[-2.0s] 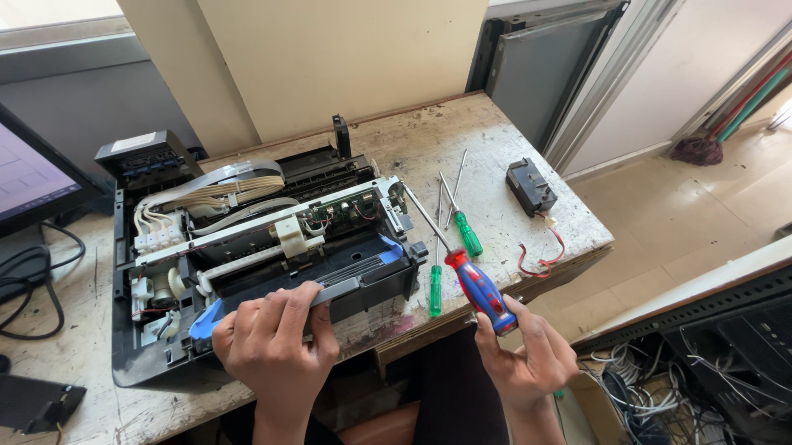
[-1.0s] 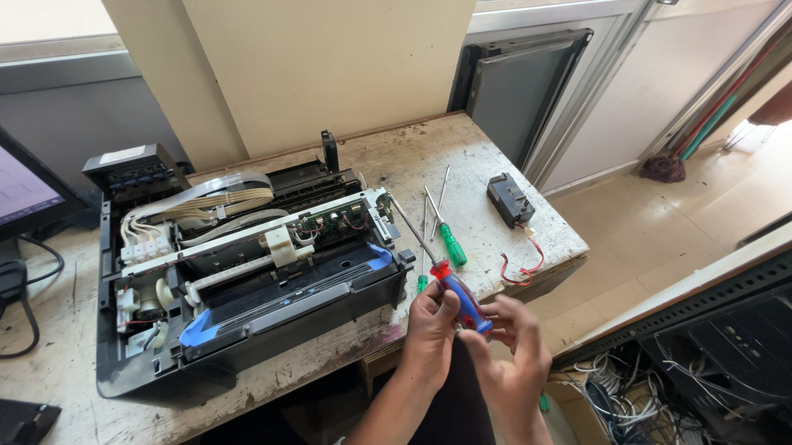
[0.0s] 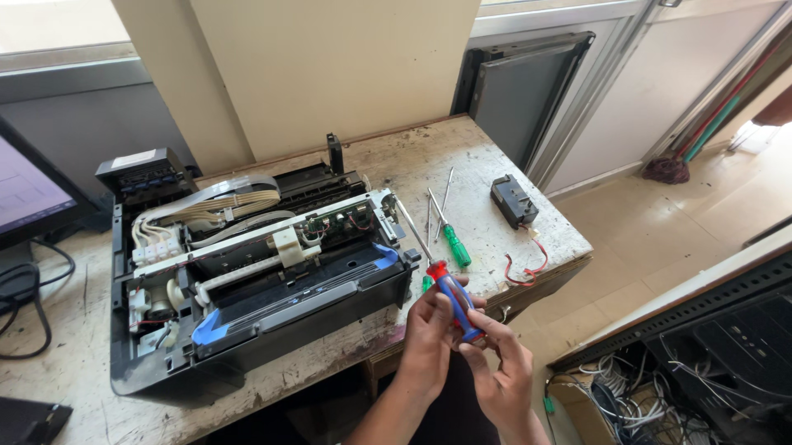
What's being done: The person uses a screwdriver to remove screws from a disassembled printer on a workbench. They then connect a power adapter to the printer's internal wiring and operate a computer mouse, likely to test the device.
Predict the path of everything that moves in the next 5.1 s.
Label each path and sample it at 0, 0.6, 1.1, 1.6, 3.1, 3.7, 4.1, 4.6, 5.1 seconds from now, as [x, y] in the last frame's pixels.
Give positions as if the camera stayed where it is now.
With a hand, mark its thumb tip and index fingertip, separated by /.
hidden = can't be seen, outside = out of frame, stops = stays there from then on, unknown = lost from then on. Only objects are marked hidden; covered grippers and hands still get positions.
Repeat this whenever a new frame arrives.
blue and red screwdriver: [444, 283] [447, 282] [449, 280] [448, 279] [447, 282] [450, 267] stops
left hand: [446, 296]/[464, 277] [432, 289]/[463, 278] [437, 291]/[458, 283] [450, 284]/[458, 278] [431, 278]/[444, 248] [431, 269]/[441, 239] stops
right hand: [466, 349]/[477, 321] [476, 338]/[478, 315] [490, 335]/[486, 314] [477, 340]/[487, 310] [484, 331]/[464, 318] [473, 317]/[472, 287] [444, 307]/[465, 277] [451, 306]/[468, 285] [459, 307]/[470, 295]

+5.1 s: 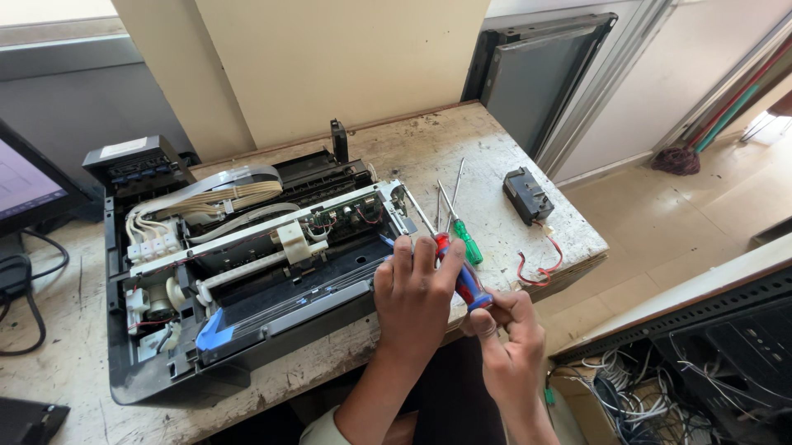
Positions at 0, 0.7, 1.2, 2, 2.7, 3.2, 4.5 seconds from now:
blue and red screwdriver: [460, 268] [460, 270] [459, 274] [503, 240] [502, 224] [488, 235] [488, 235]
disassembled black printer: [262, 260] [266, 258] [263, 257] [279, 258] [274, 259] [258, 260] [225, 279]
left hand: [446, 266]/[453, 239] [447, 266]/[454, 239] [447, 266]/[453, 242] [424, 284]/[387, 268] [402, 311]/[356, 314] [397, 336]/[349, 324] [399, 342]/[350, 328]
right hand: [473, 309]/[484, 296] [471, 310]/[484, 296] [467, 316]/[483, 293] [511, 281]/[518, 263] [504, 265]/[518, 242] [395, 257]/[402, 231] [429, 276]/[427, 258]

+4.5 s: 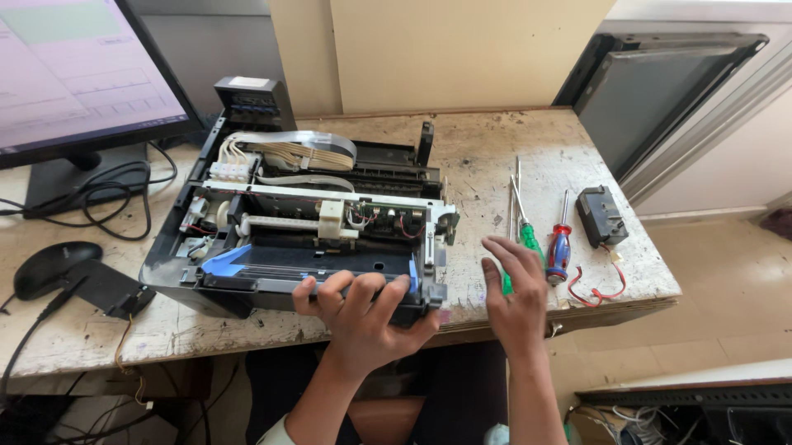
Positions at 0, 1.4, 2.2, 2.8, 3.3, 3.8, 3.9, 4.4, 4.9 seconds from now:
disassembled black printer: [309, 216] [358, 215] [301, 201] [319, 197] stops
black power adapter with red wires: [600, 216] [600, 216] [600, 216] [600, 216] [600, 216] [625, 203] [657, 197] [229, 274] [200, 284]
left hand: [446, 315]/[402, 291] [223, 267]/[241, 248] [229, 343]/[228, 338] [233, 385]/[250, 379] [262, 364]/[273, 364] [231, 389]/[242, 386] [229, 387]/[241, 384] [295, 402]/[295, 329] [220, 408]/[203, 379]
right hand: [485, 263]/[486, 245] [444, 320]/[456, 302] [389, 288]/[407, 276] [420, 315]/[441, 311] [574, 245]/[613, 240] [609, 221]/[637, 213] [628, 226]/[653, 208] [204, 331]/[225, 260] [204, 307]/[202, 264]

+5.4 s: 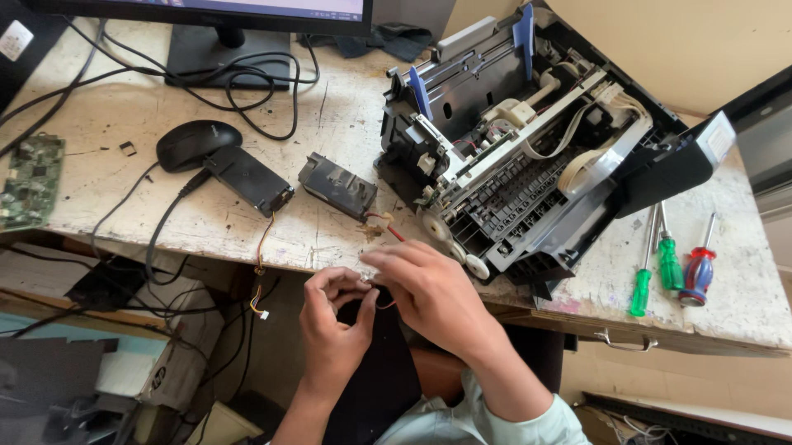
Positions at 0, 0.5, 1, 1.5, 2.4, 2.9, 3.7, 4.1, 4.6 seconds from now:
left hand: [376, 291]/[348, 272] [391, 272]/[384, 257] [443, 121]/[436, 117] [460, 108]/[453, 98] [446, 108]/[440, 98] [438, 109]/[436, 100] [439, 117]/[439, 106] [438, 116]/[436, 107] [374, 137]/[370, 131]
right hand: [387, 280]/[367, 253] [396, 276]/[382, 264] [512, 131]/[503, 119] [485, 132]/[476, 127] [484, 127]/[490, 91] [485, 120]/[470, 97] [470, 136]/[465, 99] [491, 156]/[488, 103] [566, 214]/[576, 202]

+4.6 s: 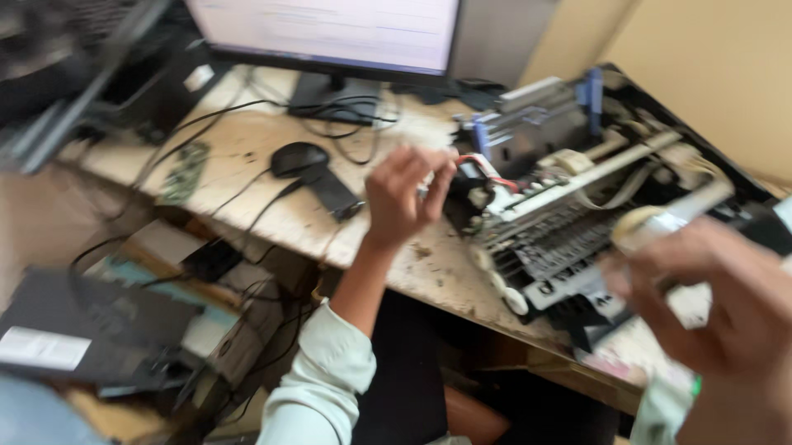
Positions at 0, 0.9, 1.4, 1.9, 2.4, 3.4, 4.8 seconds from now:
black power adapter with red wires: [398, 174] [398, 174] [410, 178] [406, 247] [407, 241] [404, 246] [407, 257]
black power cord: [290, 189] [297, 173] [344, 237] [369, 247] [374, 250] [373, 255] [363, 273]
left hand: [449, 163]/[447, 157] [290, 187]/[278, 176] [339, 247]/[336, 232] [364, 254]/[366, 237] [363, 255]/[365, 241] [368, 255]/[370, 244] [519, 364]/[511, 349]
right hand: [620, 269]/[631, 258] [379, 240]/[381, 220] [384, 198]/[398, 157] [401, 269]/[395, 224] [406, 263]/[394, 222] [406, 265]/[392, 226] [711, 332]/[743, 307]

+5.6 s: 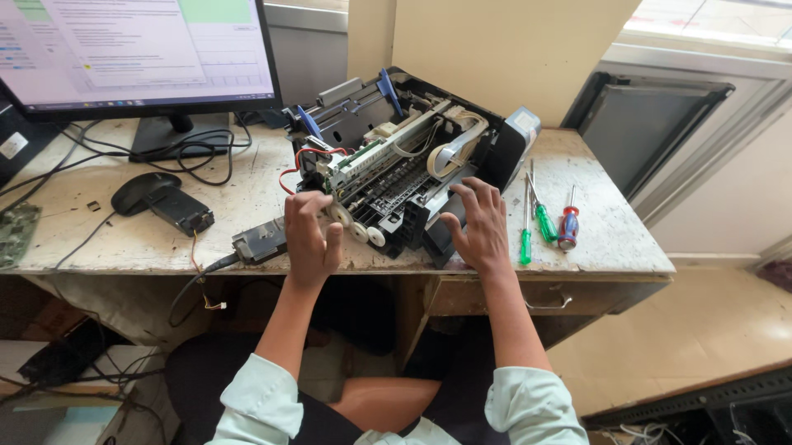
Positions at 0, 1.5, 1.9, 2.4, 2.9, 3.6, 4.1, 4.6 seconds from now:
left hand: [339, 225]/[331, 206] [310, 218]/[329, 203] [308, 216]/[328, 202] [306, 217]/[328, 205] [307, 217]/[329, 208] [307, 216]/[330, 209] [308, 216]/[329, 209] [296, 213]/[318, 197]
right hand: [437, 215]/[455, 186] [437, 214]/[455, 178] [491, 192]/[481, 170] [502, 188]/[478, 184] [493, 191]/[475, 190] stops

